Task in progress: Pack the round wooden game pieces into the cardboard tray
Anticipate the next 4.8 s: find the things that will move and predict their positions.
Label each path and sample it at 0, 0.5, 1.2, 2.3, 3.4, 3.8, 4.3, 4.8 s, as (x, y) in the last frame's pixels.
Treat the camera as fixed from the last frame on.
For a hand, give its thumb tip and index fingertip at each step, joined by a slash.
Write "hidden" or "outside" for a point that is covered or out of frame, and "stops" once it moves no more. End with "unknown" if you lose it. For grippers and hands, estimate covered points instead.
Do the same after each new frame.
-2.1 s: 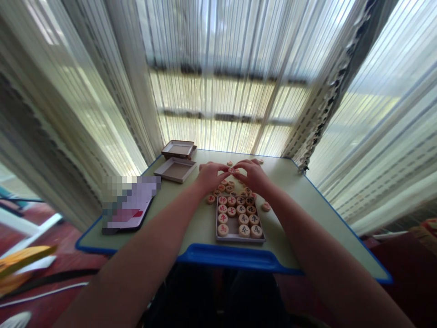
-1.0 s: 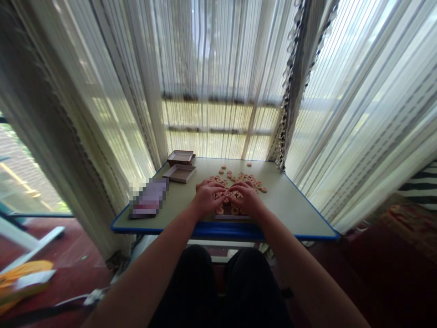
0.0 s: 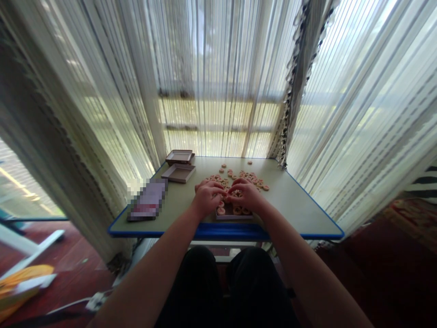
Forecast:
left hand: (220, 194)/(226, 196) (220, 195)/(226, 198) (217, 192)/(223, 197) (206, 176)/(206, 173) (225, 170)/(220, 170) stops
right hand: (228, 199)/(229, 195) (228, 200)/(229, 195) (227, 199)/(229, 196) (229, 195)/(228, 192) (222, 171)/(224, 171) (223, 170)/(224, 169) stops

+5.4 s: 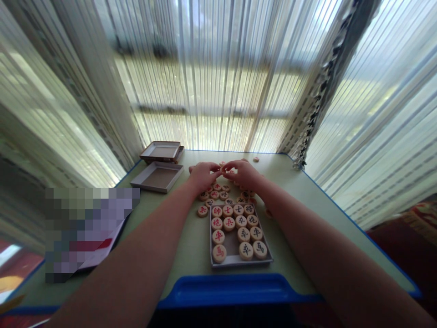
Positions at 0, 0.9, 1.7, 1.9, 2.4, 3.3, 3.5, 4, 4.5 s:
round wooden piece with red character: (222, 169) (222, 171) (229, 242) (231, 245) (229, 255) (227, 259) (227, 258) (230, 256) (232, 253)
left hand: (223, 172)/(221, 168) (222, 176)/(223, 173) (223, 252)/(228, 240) (229, 263)/(231, 243) (231, 265)/(233, 253) (220, 256)/(226, 243) (217, 254)/(224, 241) (209, 240)/(219, 232) (194, 225)/(202, 212)
right hand: (224, 174)/(223, 169) (225, 177)/(226, 175) (242, 256)/(244, 242) (240, 260)/(241, 246) (239, 263)/(235, 249) (238, 267)/(233, 254) (238, 270)/(234, 261) (237, 267)/(234, 255) (239, 269)/(235, 248)

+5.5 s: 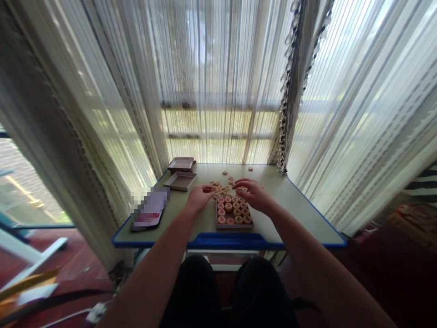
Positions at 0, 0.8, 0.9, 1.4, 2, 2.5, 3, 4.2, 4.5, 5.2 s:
round wooden piece with red character: hidden (228, 177) (229, 177) (229, 176) (228, 178) (229, 177) (228, 177) (229, 177) (229, 177) (227, 202)
left hand: (215, 193)/(214, 189) (229, 179)/(227, 176) (228, 180)/(228, 176) (228, 178)/(227, 175) (227, 179)/(227, 176) (228, 179)/(228, 177) (227, 179)/(228, 176) (230, 182)/(230, 177) (230, 180)/(229, 174) (223, 202)/(225, 199)
right hand: (237, 191)/(232, 189) (230, 180)/(229, 176) (231, 179)/(229, 176) (231, 179)/(230, 175) (230, 180)/(230, 177) (230, 180)/(230, 175) (230, 180)/(230, 177) (230, 181)/(230, 177) (231, 180)/(230, 175) (230, 210)/(232, 204)

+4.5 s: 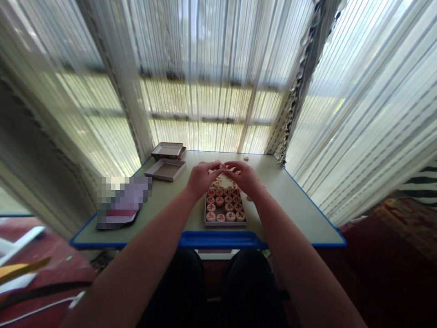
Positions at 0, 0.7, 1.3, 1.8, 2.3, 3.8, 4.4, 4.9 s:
round wooden piece with red character: (223, 168) (219, 195) (218, 207) stops
left hand: (223, 171)/(223, 164) (214, 197)/(216, 193) (214, 208)/(220, 207) (215, 211)/(222, 212) (216, 211)/(221, 214) (215, 208)/(223, 207) (212, 204)/(221, 206) (206, 166)/(210, 162)
right hand: (225, 171)/(224, 165) (222, 206)/(224, 199) (220, 216)/(221, 209) (220, 215)/(221, 209) (223, 213)/(220, 208) (224, 215)/(219, 212) (223, 216)/(220, 214) (235, 172)/(232, 167)

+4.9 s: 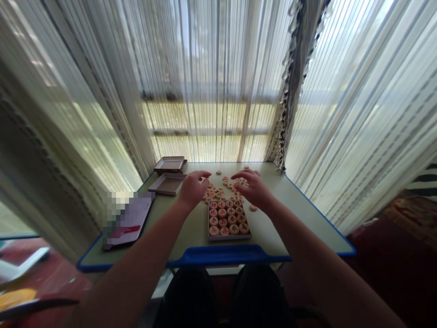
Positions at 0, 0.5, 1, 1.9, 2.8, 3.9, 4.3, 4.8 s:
round wooden piece with red character: hidden hidden hidden hidden (220, 181) (220, 182) (222, 187) (226, 207)
left hand: (207, 179)/(211, 174) (204, 178)/(207, 175) (205, 182)/(202, 184) (215, 176)/(213, 175) (219, 181)/(219, 178) (220, 182)/(218, 180) (222, 191)/(221, 187) (225, 220)/(224, 212)
right hand: (235, 184)/(231, 179) (226, 185)/(222, 184) (228, 184)/(225, 184) (222, 184)/(219, 175) (222, 180)/(221, 177) (221, 182)/(219, 179) (223, 189)/(221, 188) (228, 218)/(228, 209)

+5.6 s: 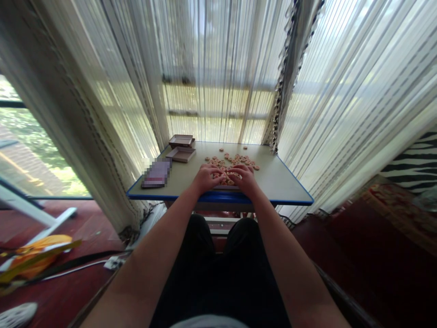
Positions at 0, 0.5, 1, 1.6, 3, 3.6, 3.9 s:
left hand: (224, 177)/(223, 174) (224, 176)/(222, 174) (224, 177)/(223, 175) (220, 176)/(223, 175) (215, 147)/(217, 145) (215, 153)/(217, 152) (218, 163)/(215, 164)
right hand: (230, 175)/(229, 172) (229, 176)/(226, 175) (227, 177)/(226, 177) (228, 178)/(226, 178) (234, 148)/(231, 146) (230, 157)/(228, 156) (229, 157)/(228, 156)

